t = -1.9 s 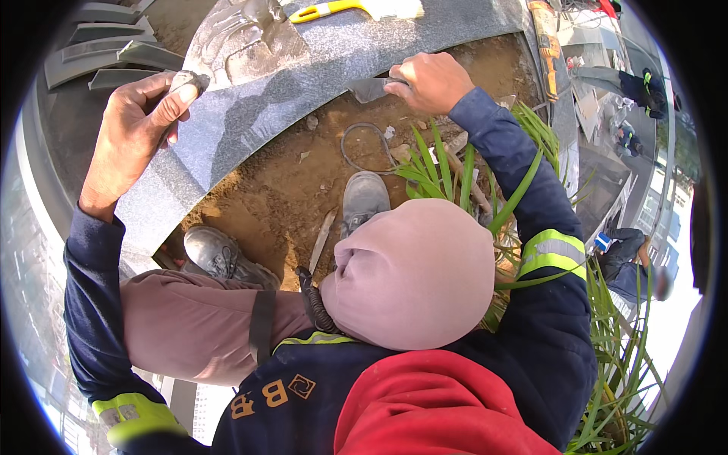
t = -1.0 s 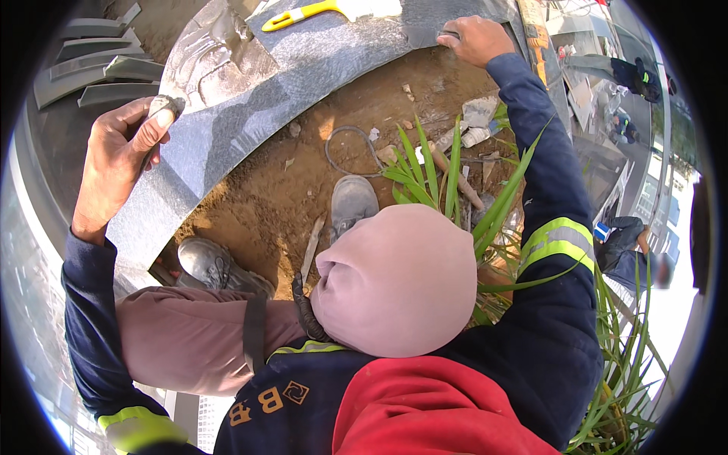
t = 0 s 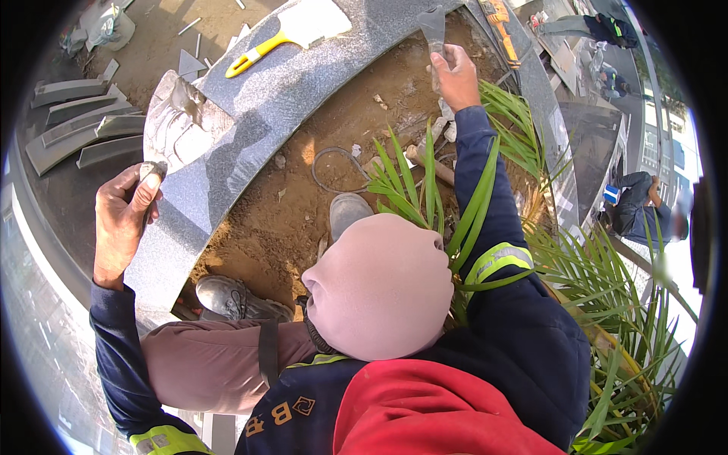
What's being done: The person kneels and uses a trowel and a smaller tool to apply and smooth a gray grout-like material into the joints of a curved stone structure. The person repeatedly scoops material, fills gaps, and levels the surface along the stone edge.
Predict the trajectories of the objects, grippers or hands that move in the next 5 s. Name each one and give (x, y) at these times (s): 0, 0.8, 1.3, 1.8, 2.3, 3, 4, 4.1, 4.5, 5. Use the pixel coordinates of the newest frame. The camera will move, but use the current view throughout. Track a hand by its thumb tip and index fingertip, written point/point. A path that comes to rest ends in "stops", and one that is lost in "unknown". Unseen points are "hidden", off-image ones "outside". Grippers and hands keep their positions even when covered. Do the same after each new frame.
wide steel trowel with dark handle: (165, 151) (156, 158) (157, 158) (156, 159) (147, 159) (84, 293) (94, 251) (89, 251) (86, 265) (80, 292)
narrow putty knife with wooden handle: (436, 43) (374, 82) (337, 115) (314, 137) (300, 182) (206, 69) (88, 205) (80, 223) (58, 291) (72, 273)
left hand: (157, 177)/(160, 187) (150, 180)/(153, 191) (151, 178)/(153, 192) (152, 179)/(153, 193) (144, 180)/(147, 195) (87, 308)/(100, 313) (98, 267)/(114, 266) (96, 271)/(110, 273) (95, 287)/(103, 280) (86, 309)/(87, 292)
right hand: (433, 53)/(436, 47) (364, 96)/(379, 83) (324, 130)/(341, 111) (301, 156)/(317, 134) (301, 202)/(306, 177) (196, 97)/(194, 53) (83, 116)/(82, 79) unknown

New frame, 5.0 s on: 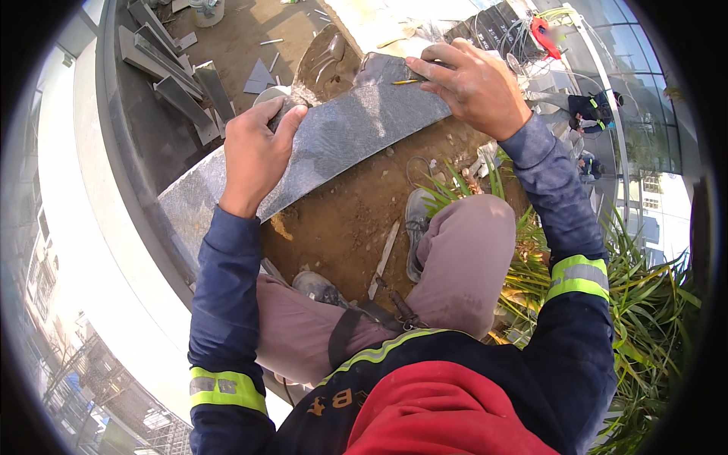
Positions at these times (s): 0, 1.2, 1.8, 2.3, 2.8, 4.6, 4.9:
wide steel trowel with dark handle: (303, 94) (262, 100) (284, 88) (295, 91) (295, 85) (289, 120) (298, 97)
narrow putty knife with wooden handle: (404, 71) (416, 149) (393, 155) (370, 172) (396, 156) (392, 134) (403, 122)
left hand: (302, 107)/(284, 109) (265, 124)/(263, 131) (288, 109)/(282, 111) (300, 113)/(291, 110) (299, 107)/(292, 108) (297, 106)/(288, 118) (311, 110)/(292, 119)
right hand: (428, 87)/(409, 62) (418, 155)/(411, 150) (389, 160)/(391, 154) (365, 180)/(371, 170) (395, 160)/(393, 152) (404, 131)/(390, 125) (408, 125)/(404, 122)

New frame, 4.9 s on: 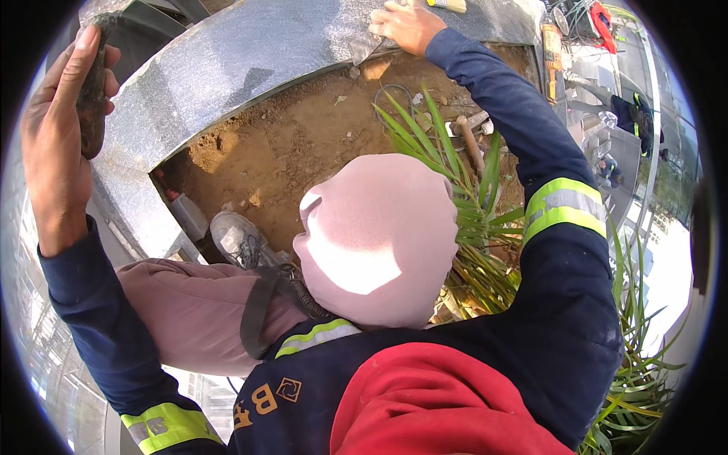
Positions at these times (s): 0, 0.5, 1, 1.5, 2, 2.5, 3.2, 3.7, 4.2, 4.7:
wide steel trowel with dark handle: (98, 28) (128, 2) outside (109, 12) (75, 45) (61, 63) hidden (52, 87) (56, 79) (71, 113)
narrow putty knife with wooden handle: (374, 36) (429, 25) (477, 37) (429, 72) (388, 69) (332, 89) (290, 113) (268, 99) (260, 128) (311, 55)
left hand: (98, 42)/(114, 50) (124, 26)/(132, 49) (124, 18)/(133, 45) (97, 37)/(114, 50) (66, 71)/(85, 79) (53, 96)/(73, 99) (51, 97)/(72, 98) (47, 114)/(67, 113) (48, 112)/(68, 110) (64, 88)/(84, 87)
right hand: (381, 41)/(376, 37) (435, 31)/(429, 27) (477, 48)/(471, 32) (421, 78)/(419, 71) (381, 73)/(384, 65) (323, 94)/(335, 84) (275, 120)/(284, 110) (258, 97)/(268, 93) (244, 140)/(255, 128) (328, 51)/(311, 45)

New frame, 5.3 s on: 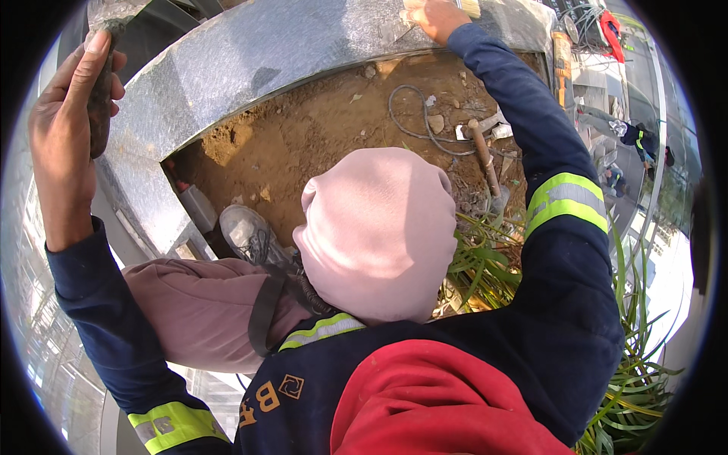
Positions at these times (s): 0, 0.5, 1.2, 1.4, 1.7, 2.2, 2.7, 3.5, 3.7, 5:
wide steel trowel with dark handle: (106, 32) (128, 10) (148, 8) (154, 5) outside outside outside outside (98, 14) hidden
narrow putty knife with wooden handle: (408, 20) (396, 35) (427, 34) (463, 31) (500, 39) (483, 48) (460, 52) (466, 83) (461, 75) (305, 106)
left hand: (111, 43)/(123, 58) (127, 29)/(135, 51) (137, 26)/(143, 51) (143, 25)/(146, 51) (149, 12)/(152, 40) outside/(176, 16) (147, 22)/(158, 31) (125, 21)/(139, 40) (88, 39)/(106, 51) (51, 89)/(65, 79)
right hand: (414, 23)/(418, 11) (394, 30)/(391, 24) (430, 30)/(425, 25) (469, 32)/(466, 30) (498, 45)/(496, 34) (487, 50)/(493, 49) (453, 59)/(466, 62) (458, 87)/(462, 78) (453, 78)/(457, 71) (291, 117)/(308, 104)

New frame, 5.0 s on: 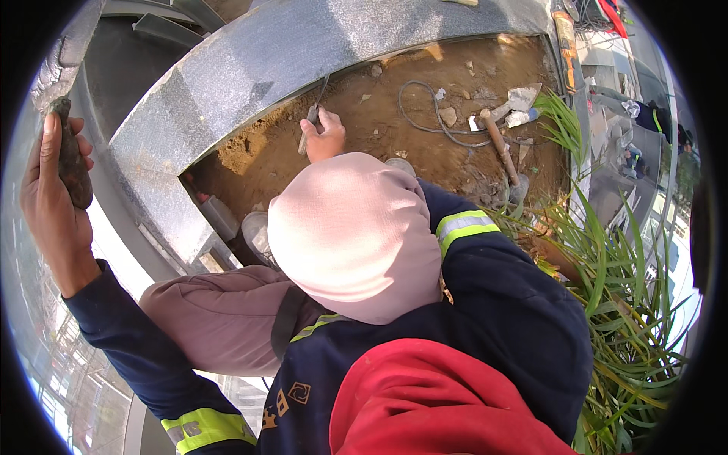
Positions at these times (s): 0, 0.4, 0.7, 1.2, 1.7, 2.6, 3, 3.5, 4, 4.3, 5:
wide steel trowel with dark handle: (58, 100) (89, 71) (123, 53) (169, 56) (198, 37) (214, 4) outside outside outside outside outside
narrow putty knife with wooden handle: (314, 110) (304, 127) (380, 24) outside outside outside outside outside outside outside outside
left hand: (56, 126)/(69, 114) (92, 89)/(108, 105) (134, 63)/(138, 92) (173, 76)/(159, 108) (200, 77)/(198, 91) (167, 24)/(254, 50) (147, 16)/(223, 34) (236, 2)/(278, 38) outside/(269, 18) outside/(305, 30) outside/(256, 11)
right hand: (302, 123)/(317, 109) (315, 142)/(309, 118) (396, 46)/(390, 30) (401, 11)/outside outside outside outside outside (328, 7)/outside outside outside

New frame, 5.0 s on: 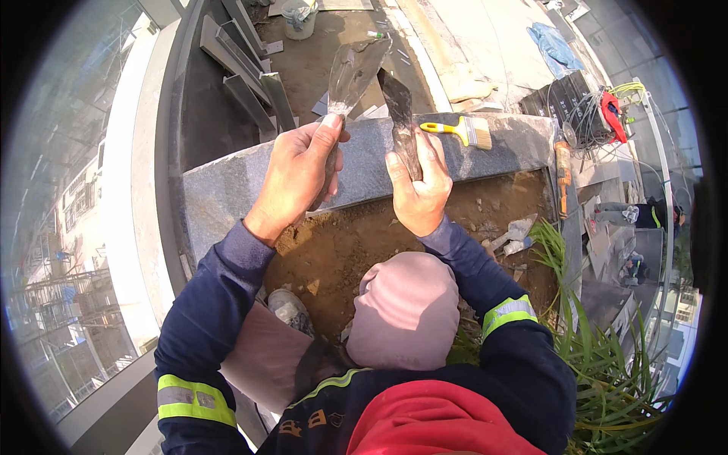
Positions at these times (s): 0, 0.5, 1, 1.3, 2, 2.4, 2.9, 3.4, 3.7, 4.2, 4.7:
wide steel trowel with dark handle: (340, 107) (339, 102) (350, 111) (351, 109) (285, 151) (290, 147) (299, 114) (278, 115) (269, 118) (264, 113) (247, 96)
narrow putty knife with wooden handle: (403, 125) (420, 110) (439, 95) (399, 153) (384, 203) (426, 185) (423, 186) (458, 184) (479, 176) (512, 165) (476, 203)
left hand: (339, 118)/(350, 151) (334, 117)/(350, 148) (340, 122)/(361, 156) (339, 122)/(356, 152) (278, 101)/(300, 134) (286, 107)/(304, 136) (298, 114)/(304, 132) (282, 115)/(285, 131) (273, 119)/(272, 135) (269, 113)/(268, 129) (245, 100)/(254, 111)
right hand: (392, 146)/(408, 122) (398, 144)/(414, 115) (414, 125)/(425, 110) (395, 169)/(403, 136) (388, 203)/(390, 199) (431, 187)/(435, 179) (433, 187)/(434, 180) (467, 183)/(467, 175) (482, 176)/(486, 172) (517, 166)/(521, 163) (466, 206)/(470, 207)

